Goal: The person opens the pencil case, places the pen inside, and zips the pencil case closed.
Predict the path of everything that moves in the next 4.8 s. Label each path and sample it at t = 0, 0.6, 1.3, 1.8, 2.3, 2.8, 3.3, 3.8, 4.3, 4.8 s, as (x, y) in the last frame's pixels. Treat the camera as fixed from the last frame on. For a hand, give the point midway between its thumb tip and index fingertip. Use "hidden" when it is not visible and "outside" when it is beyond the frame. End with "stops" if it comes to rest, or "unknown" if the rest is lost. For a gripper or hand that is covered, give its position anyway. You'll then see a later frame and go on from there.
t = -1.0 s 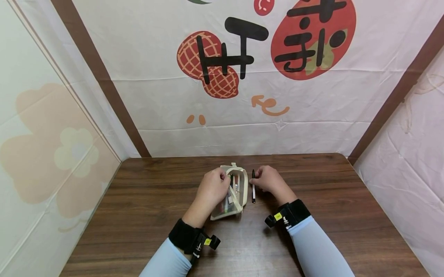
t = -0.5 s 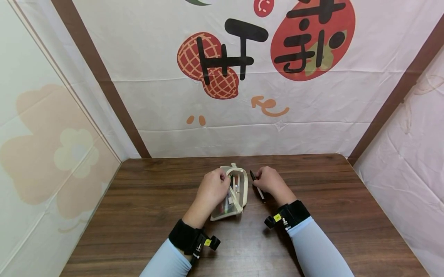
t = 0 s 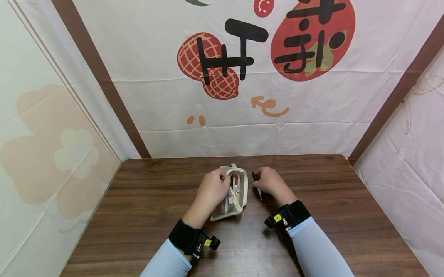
black and white pen: (258, 189) (257, 188) (243, 182) (236, 186) hidden hidden hidden hidden hidden hidden
left hand: (216, 180) (216, 180) (216, 179) (216, 179) (216, 179) (215, 178) (212, 174) (214, 172) (215, 174) (225, 182)
right hand: (245, 178) (245, 176) (236, 170) (230, 174) (225, 181) (233, 178) (238, 180) (237, 179) (237, 175) (238, 171)

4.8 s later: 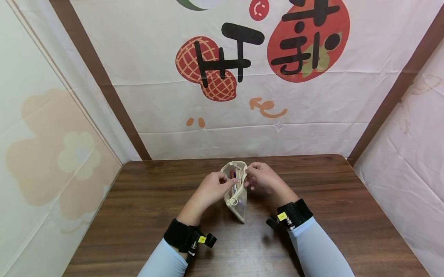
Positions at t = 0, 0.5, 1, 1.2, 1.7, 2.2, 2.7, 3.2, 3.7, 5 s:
cream mesh pencil case: (237, 192) (241, 185) (239, 180) (239, 178) (239, 176) (239, 176) (238, 177) (240, 177) (240, 175) hidden
left hand: (224, 183) (230, 190) (226, 192) (225, 188) (224, 185) (224, 185) (226, 186) (227, 188) (222, 193) unknown
right hand: (237, 172) (244, 169) (244, 168) (241, 169) (234, 187) (231, 186) (233, 180) (238, 172) (239, 160) unknown

